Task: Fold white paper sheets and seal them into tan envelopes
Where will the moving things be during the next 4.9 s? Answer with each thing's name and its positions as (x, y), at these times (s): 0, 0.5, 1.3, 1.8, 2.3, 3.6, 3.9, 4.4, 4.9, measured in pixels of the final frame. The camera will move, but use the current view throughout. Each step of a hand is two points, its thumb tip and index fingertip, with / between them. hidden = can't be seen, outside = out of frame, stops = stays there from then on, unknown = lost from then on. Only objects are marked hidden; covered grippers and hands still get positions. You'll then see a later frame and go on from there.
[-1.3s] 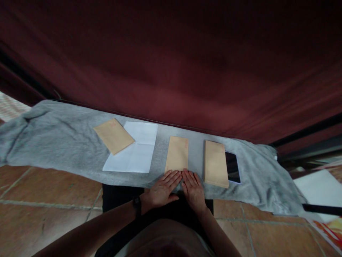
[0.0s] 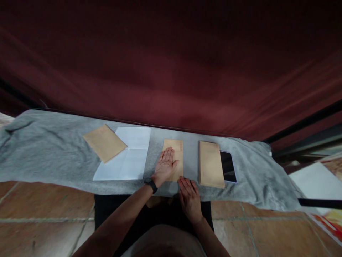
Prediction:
tan envelope: (173, 159) (173, 159) (173, 159) (173, 159) (173, 159) (172, 152) (168, 158) stops
left hand: (176, 161)/(174, 150) (172, 163)/(169, 152) (178, 164)/(177, 153) (171, 184)/(176, 173) (176, 192)/(181, 182) (168, 164)/(170, 165) (165, 174)/(161, 175) (165, 174)/(160, 175) (160, 175)/(161, 171)
right hand: (183, 192)/(178, 181) (183, 192)/(178, 181) (183, 192)/(178, 181) (182, 181)/(177, 174) (177, 159)/(177, 151) (189, 168)/(183, 164) (180, 172)/(178, 164) (180, 178)/(178, 167) (173, 191)/(167, 179)

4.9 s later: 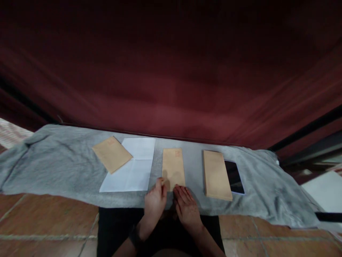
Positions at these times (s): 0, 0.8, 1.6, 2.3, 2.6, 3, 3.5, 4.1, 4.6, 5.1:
left hand: (166, 185)/(167, 182) (182, 164)/(182, 156) (178, 203)/(180, 185) (176, 215)/(180, 193) (176, 213)/(181, 192) (176, 209)/(181, 191) (173, 207)/(177, 188) (182, 186)/(182, 173) (184, 167)/(184, 157) (181, 201)/(184, 185)
right hand: (179, 203)/(173, 190) (179, 200)/(174, 188) (181, 204)/(176, 194) (180, 186)/(177, 175) (178, 170)/(177, 162) (180, 177)/(178, 169) (182, 201)/(181, 187) (184, 200)/(183, 188) stops

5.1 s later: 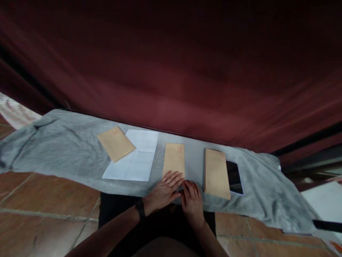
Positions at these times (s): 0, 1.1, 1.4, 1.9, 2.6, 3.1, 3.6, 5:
tan envelope: (174, 161) (174, 161) (174, 161) (174, 161) (174, 163) (185, 156) (180, 165) (178, 163)
left hand: (180, 195)/(184, 180) (183, 206)/(182, 188) (182, 207)/(183, 187) (172, 194)/(170, 179) (165, 179)/(164, 167) (176, 171)/(174, 162) (173, 177)/(172, 164) (186, 185)/(190, 173)
right hand: (184, 193)/(181, 184) (181, 180)/(177, 171) (181, 165)/(180, 158) (180, 199)/(177, 186) (180, 193)/(176, 182) (193, 179)/(189, 178) unknown

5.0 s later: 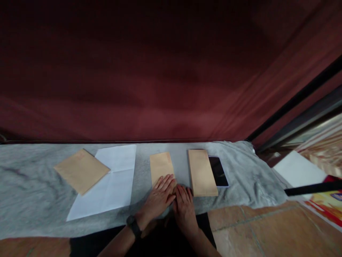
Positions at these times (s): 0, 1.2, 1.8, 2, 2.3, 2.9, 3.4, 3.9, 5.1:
tan envelope: (162, 172) (162, 172) (162, 172) (162, 172) (162, 172) (163, 174) (166, 168) (204, 173) (203, 171)
left hand: (173, 195)/(176, 181) (175, 213)/(178, 196) (176, 215)/(177, 199) (173, 215)/(176, 201) (167, 215)/(171, 200) (155, 188)/(152, 187) (165, 191)/(160, 187) (203, 191)/(196, 192) (196, 195)/(196, 186)
right hand: (178, 201)/(174, 188) (168, 171)/(168, 162) (171, 186)/(167, 175) (172, 198)/(168, 186) (171, 211)/(170, 196) (173, 206)/(170, 195) (188, 203)/(187, 199) (215, 199)/(208, 201) (221, 194)/(219, 189)

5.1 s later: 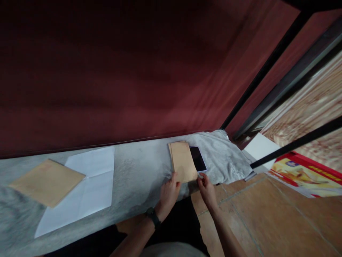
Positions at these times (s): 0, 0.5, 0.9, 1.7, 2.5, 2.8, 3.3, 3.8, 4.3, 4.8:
white paper sheet: hidden hidden hidden (74, 190) (88, 190) (120, 182) (129, 181) (131, 177) stops
left hand: (177, 184)/(177, 176) (176, 182)/(178, 178) (176, 182)/(178, 176) (109, 203)/(101, 197) (115, 208)/(123, 195) (127, 210)/(134, 195) (115, 216)/(127, 200) (129, 176)/(130, 166) (128, 161)/(130, 153) (123, 162)/(122, 155)
right hand: (199, 178)/(197, 175) (196, 179)/(195, 175) (195, 177)/(194, 175) (137, 196)/(130, 192) (122, 184)/(122, 187) (143, 181)/(143, 181) (144, 181)/(143, 172) (133, 169)/(130, 162) (137, 157)/(138, 151) (144, 158)/(148, 149)

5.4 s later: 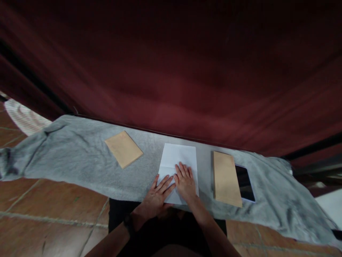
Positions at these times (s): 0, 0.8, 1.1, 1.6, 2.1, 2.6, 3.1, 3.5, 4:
white paper sheet: (178, 171) (178, 171) (178, 171) (178, 171) (178, 171) (178, 171) (178, 169) (180, 162) (178, 162)
left hand: (172, 204)/(176, 185) (156, 190)/(170, 182) (162, 196)/(173, 184) (186, 167)/(187, 159) (158, 180)/(165, 171) (158, 195)/(170, 188) (157, 188)/(162, 188) (164, 166)/(162, 157) (161, 166)/(161, 156)
right hand: (177, 175)/(176, 165) (185, 201)/(184, 187) (184, 200)/(183, 187) (184, 200)/(183, 188) (186, 198)/(186, 186) (187, 203)/(186, 189) (201, 198)/(194, 191) (201, 164)/(198, 166) (196, 160)/(195, 156)

